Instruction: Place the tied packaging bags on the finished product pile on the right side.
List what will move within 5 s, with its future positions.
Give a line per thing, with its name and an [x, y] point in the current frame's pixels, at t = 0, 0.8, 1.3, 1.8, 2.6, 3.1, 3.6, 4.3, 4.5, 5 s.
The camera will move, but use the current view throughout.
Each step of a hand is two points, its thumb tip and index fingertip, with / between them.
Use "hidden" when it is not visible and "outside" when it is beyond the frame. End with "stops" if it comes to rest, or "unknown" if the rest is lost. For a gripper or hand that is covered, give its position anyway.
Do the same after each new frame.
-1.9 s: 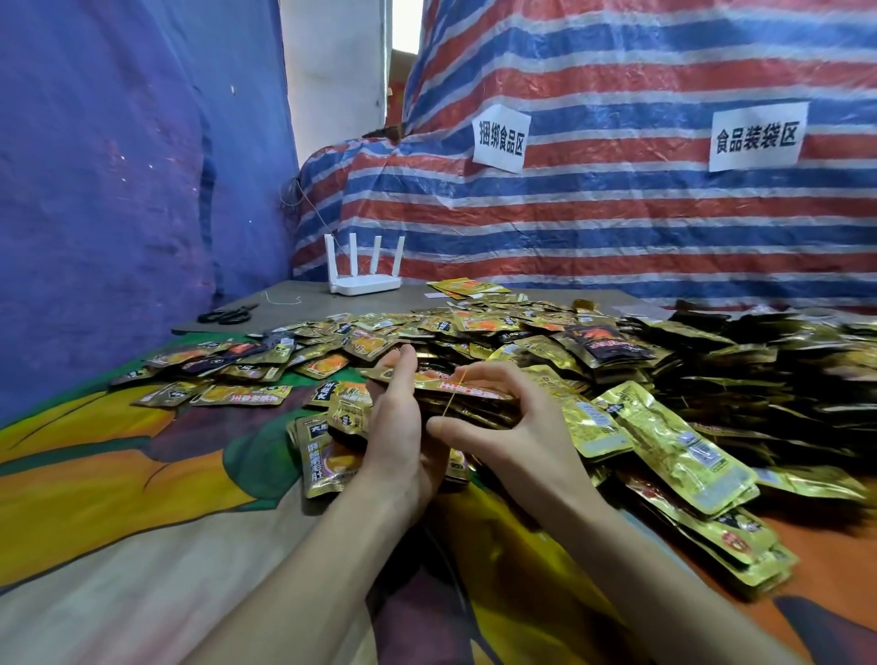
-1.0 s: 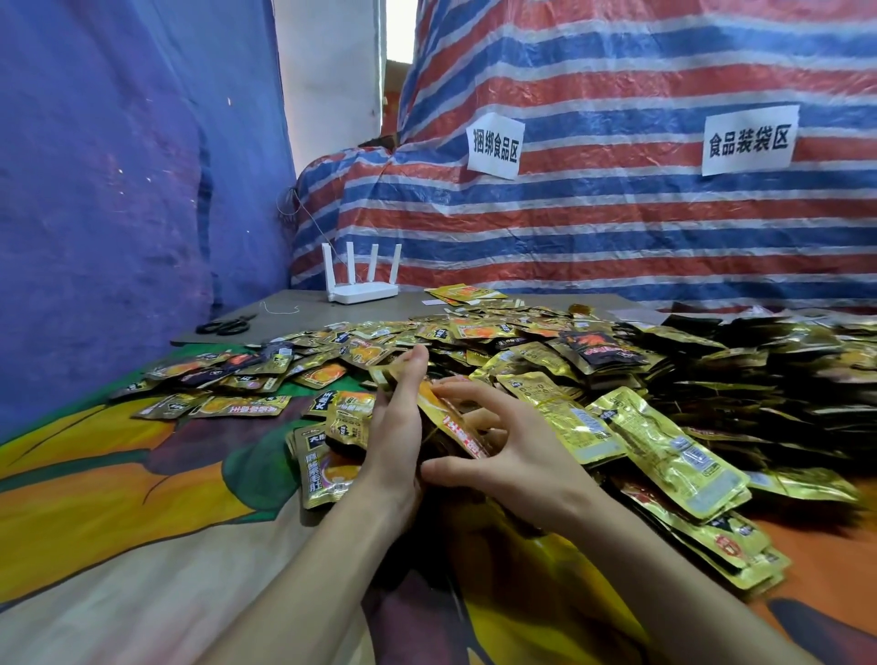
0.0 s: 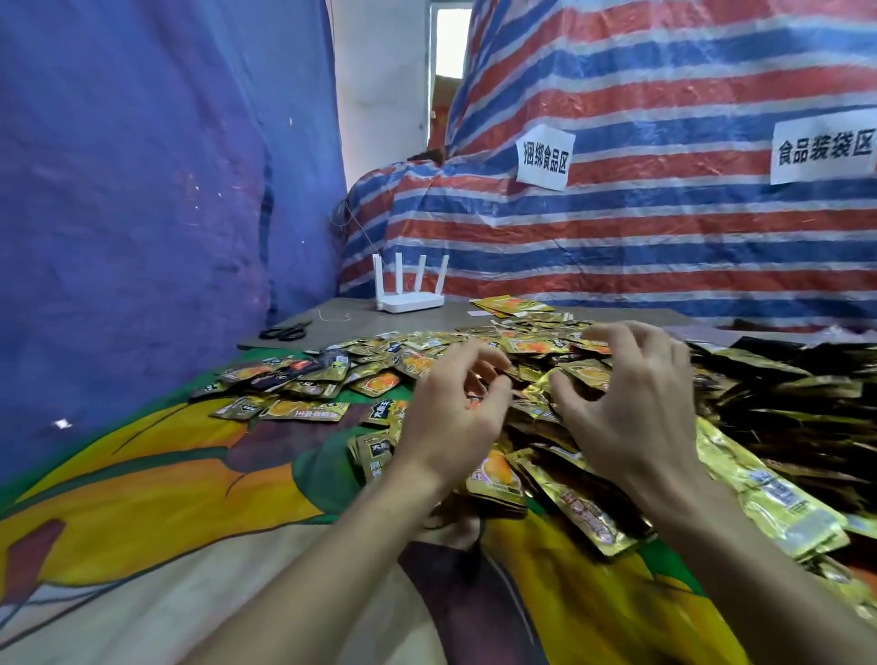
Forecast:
bundle of golden and black snack packets: hidden hidden [330, 363] [374, 329] [434, 352] [482, 403] [473, 399] [464, 391] [473, 419] [470, 436]
left hand: [510, 377]/[512, 372] [352, 386]/[330, 357] [325, 382]/[335, 371] [346, 326]/[352, 335] [422, 376]/[412, 359] [479, 432]/[456, 384] [478, 422]/[464, 403] [472, 405]/[468, 388] [478, 441]/[473, 406] [484, 414]/[472, 378]
right hand: [550, 376]/[584, 337] [409, 371]/[422, 337] [425, 367]/[419, 365] [433, 369]/[432, 378] [463, 360]/[484, 368] [492, 363]/[490, 366] [503, 352]/[485, 367] [506, 336]/[481, 343] [483, 366]/[461, 370] [520, 362]/[468, 391]

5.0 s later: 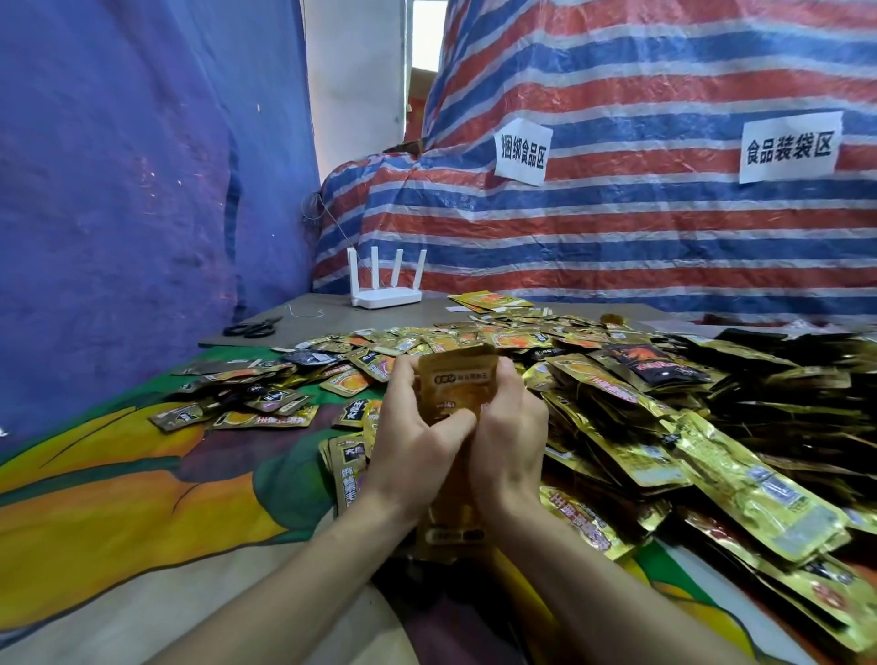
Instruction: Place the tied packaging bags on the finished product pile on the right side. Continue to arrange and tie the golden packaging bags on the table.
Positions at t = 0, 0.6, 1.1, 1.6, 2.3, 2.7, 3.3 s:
bundle of golden and black snack packets: [455, 439] [459, 464] [481, 443] [562, 431] [576, 487] [563, 486] [562, 483]
left hand: [471, 414]/[457, 375] [482, 456]/[491, 418] [508, 457]/[494, 377] [605, 437]/[617, 348] [614, 488]/[643, 410] [599, 488]/[628, 409] [600, 487]/[629, 409]
right hand: [509, 356]/[452, 389] [466, 371]/[448, 394] [491, 348]/[482, 356] [761, 378]/[769, 397] outside outside outside

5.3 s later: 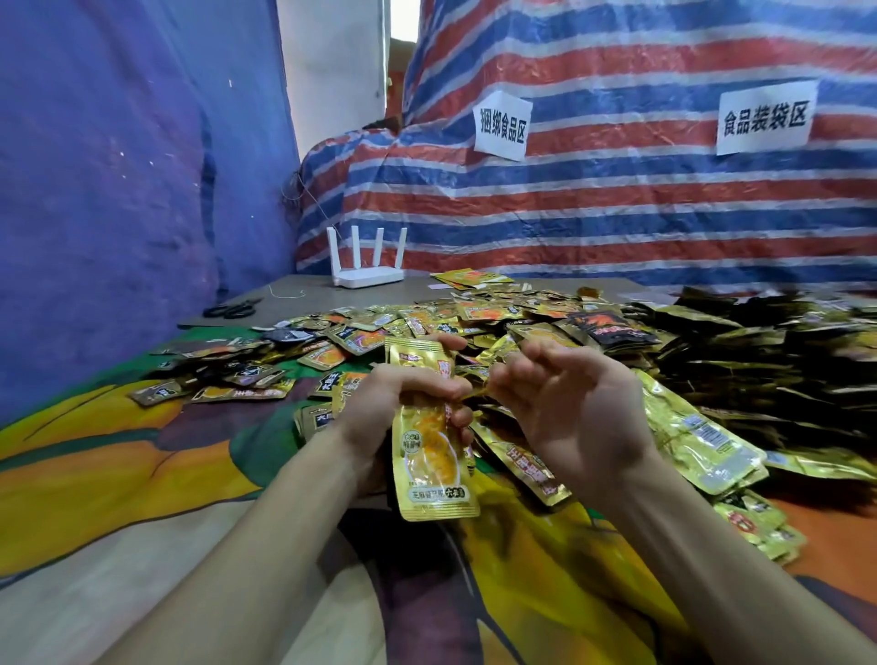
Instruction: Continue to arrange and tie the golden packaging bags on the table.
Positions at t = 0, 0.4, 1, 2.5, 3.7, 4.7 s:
bundle of golden and black snack packets: [428, 432] [432, 412] [431, 379] [449, 385] [608, 334] [608, 334]
yellow rubber band: hidden [489, 399] [440, 404] hidden hidden hidden
left hand: [465, 394]/[481, 353] [455, 364]/[461, 335] [402, 310]/[386, 311] [449, 322]/[451, 308] [369, 278]/[370, 265] [256, 363]/[263, 351]
right hand: [540, 360]/[529, 363] [478, 376]/[478, 326] [405, 445]/[436, 380] [430, 443]/[460, 377] [405, 305]/[417, 282] [418, 351]/[426, 338]

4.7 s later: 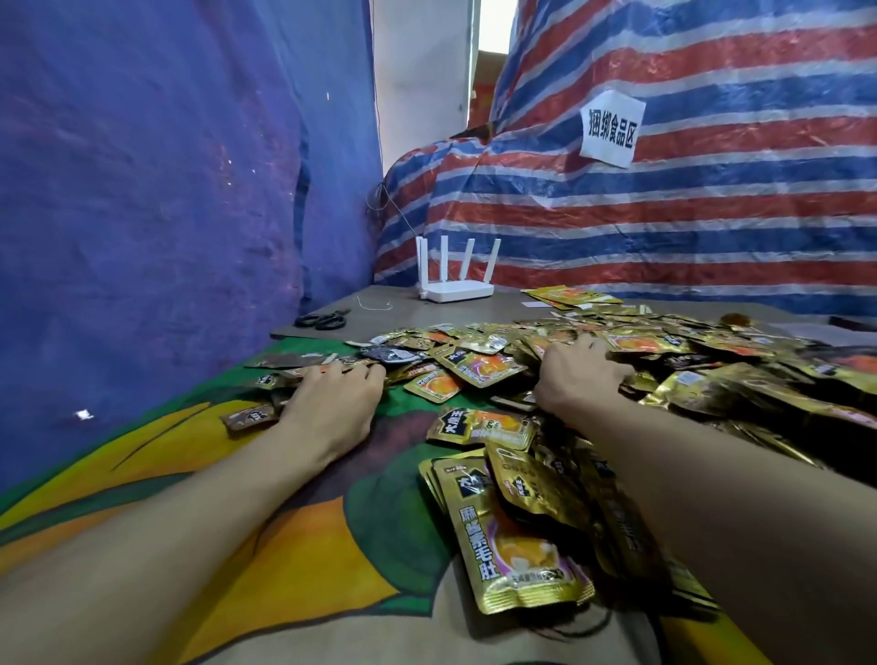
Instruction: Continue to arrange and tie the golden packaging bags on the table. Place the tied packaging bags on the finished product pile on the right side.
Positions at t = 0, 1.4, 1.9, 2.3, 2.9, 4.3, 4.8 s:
stack of golden snack packets with barcode: [562, 359] [686, 477] [753, 518] [784, 589] [744, 600] outside outside
left hand: [364, 389]/[371, 374] [633, 419]/[615, 371] [737, 470]/[596, 396] [817, 470]/[682, 397] outside/[860, 599] outside outside
right hand: [553, 387]/[561, 370] [751, 503]/[705, 429] [789, 431]/[727, 456] [792, 511]/[703, 463] [779, 469]/[677, 487] outside outside

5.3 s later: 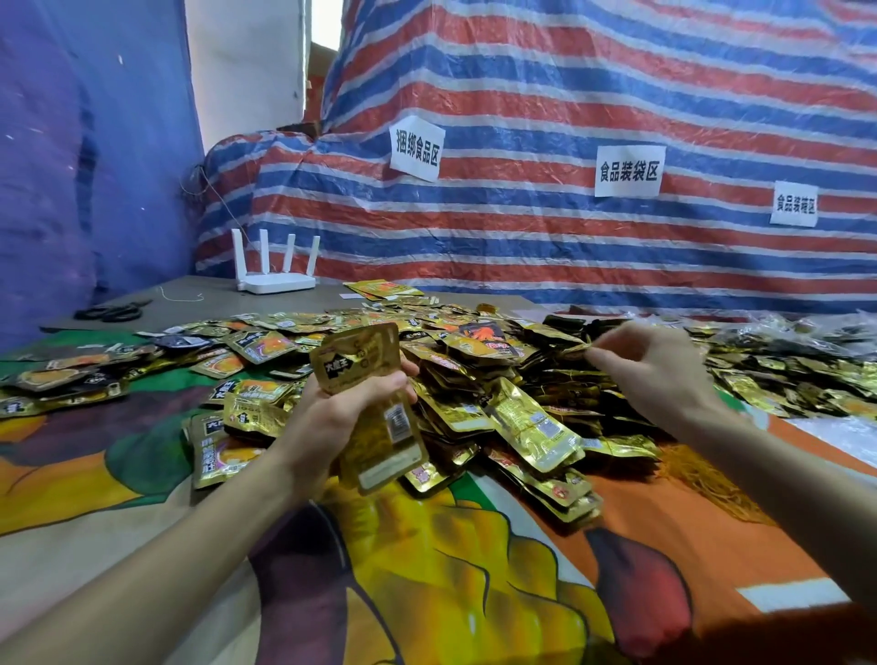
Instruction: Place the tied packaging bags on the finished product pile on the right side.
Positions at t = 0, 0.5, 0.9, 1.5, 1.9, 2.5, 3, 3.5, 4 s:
stack of golden snack packets with barcode: [370, 407] [298, 387] [302, 410] [301, 412] [290, 404] [293, 383] [305, 386] [313, 392] [315, 383]
yellow rubber band: [586, 355] [341, 373] [345, 396] [372, 400] [339, 384] hidden hidden hidden hidden
left hand: [400, 379]/[415, 370] [336, 360]/[346, 352] [339, 396]/[345, 384] [329, 394]/[346, 396] [321, 374]/[324, 369] [298, 340]/[321, 346] [321, 356]/[346, 354] [331, 353]/[348, 363] [323, 346]/[336, 360]
right hand: [586, 351]/[588, 352] [343, 363]/[340, 365] [346, 394]/[347, 411] [352, 395]/[346, 340] [314, 415]/[344, 341] [288, 451]/[313, 366] [299, 440]/[326, 349] [291, 452]/[314, 392] [303, 443]/[326, 408]

